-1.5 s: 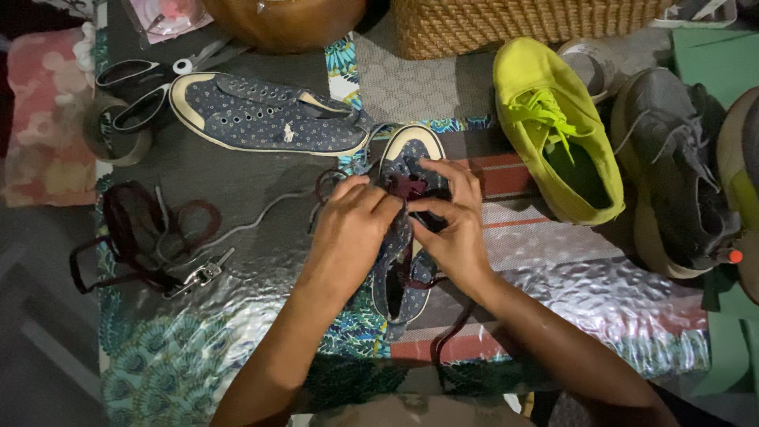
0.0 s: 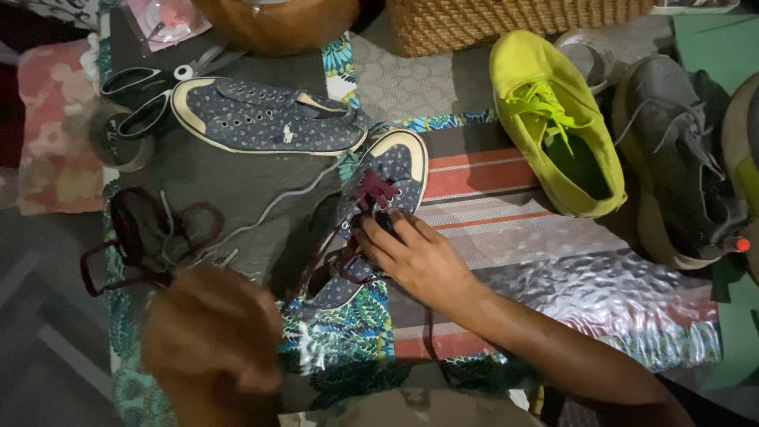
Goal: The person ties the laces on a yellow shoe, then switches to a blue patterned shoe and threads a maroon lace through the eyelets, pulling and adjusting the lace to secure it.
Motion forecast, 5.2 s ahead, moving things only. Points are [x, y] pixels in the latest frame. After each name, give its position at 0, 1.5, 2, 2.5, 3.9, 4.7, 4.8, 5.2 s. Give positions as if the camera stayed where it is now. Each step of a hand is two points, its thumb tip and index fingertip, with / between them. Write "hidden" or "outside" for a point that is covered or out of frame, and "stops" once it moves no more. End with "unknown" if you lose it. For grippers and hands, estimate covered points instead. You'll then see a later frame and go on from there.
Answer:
blue patterned canvas shoe: [365, 222] [396, 233] [393, 211] [389, 215] stops
maroon shoelace: [371, 197] [443, 229] [402, 183] [389, 188] stops
left hand: [251, 349]/[279, 349] [406, 203]/[418, 197] [437, 240]/[410, 208] [393, 224]/[374, 208] [386, 225]/[386, 202] [242, 218]/[255, 191] [99, 216]/[117, 195] [341, 220]/[340, 196]
right hand: [386, 260]/[359, 232] [426, 297]/[417, 293] [482, 192]/[475, 202] [454, 223]/[449, 211] [419, 213]/[418, 207] [390, 242]/[417, 189] [392, 243]/[419, 190] [398, 226]/[412, 190]

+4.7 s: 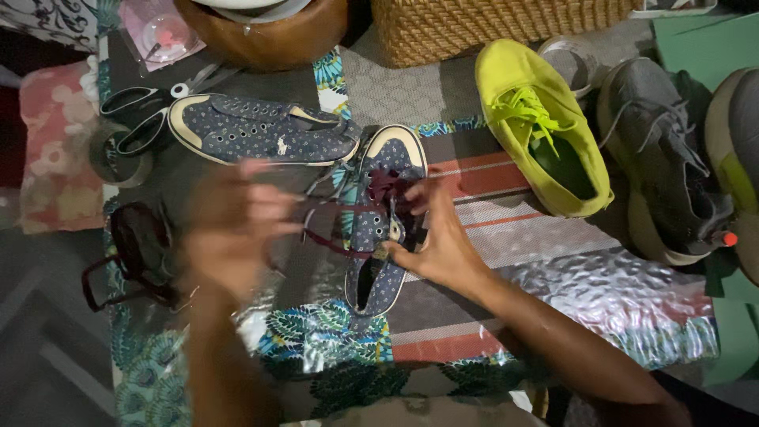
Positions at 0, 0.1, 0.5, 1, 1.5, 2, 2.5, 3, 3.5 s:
maroon shoelace: [383, 195] [384, 196] [384, 196] [384, 197] [384, 201] [386, 203] [383, 204] [383, 205] [389, 218]
left hand: [239, 225]/[251, 199] [102, 226]/[119, 206] [336, 226]/[334, 201] [389, 250]/[384, 246] [393, 263]/[376, 210] [353, 241]/[363, 193] [367, 239]/[370, 228] [370, 244]/[373, 235] [350, 216]/[355, 213]
right hand: [386, 247]/[411, 193] [388, 247]/[413, 194] [393, 230]/[406, 195] [398, 237]/[408, 228] [407, 236]/[414, 229] [411, 247]/[408, 219] [410, 262]/[391, 244] [415, 263]/[397, 247] [511, 224]/[484, 215]

